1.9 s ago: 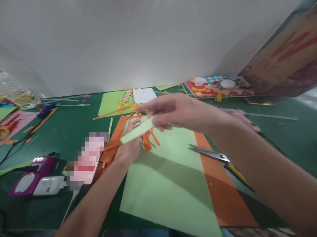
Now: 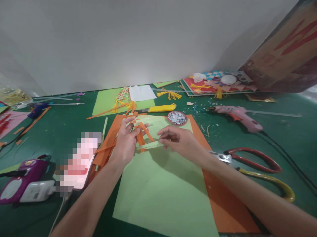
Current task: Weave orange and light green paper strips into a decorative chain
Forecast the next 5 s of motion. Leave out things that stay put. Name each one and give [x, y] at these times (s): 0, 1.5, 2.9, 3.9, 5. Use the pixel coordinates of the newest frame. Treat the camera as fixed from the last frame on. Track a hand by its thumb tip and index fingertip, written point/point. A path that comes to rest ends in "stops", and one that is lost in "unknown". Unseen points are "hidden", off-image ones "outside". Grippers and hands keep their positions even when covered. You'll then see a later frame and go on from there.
left hand: [140, 128]/[135, 118] [144, 130]/[140, 120] [144, 130]/[141, 121] [145, 131]/[141, 120] [148, 125]/[146, 118]
right hand: [159, 140]/[158, 138] [156, 143]/[152, 135] [157, 144]/[161, 148] [158, 145]/[152, 143] [159, 145]/[155, 149]

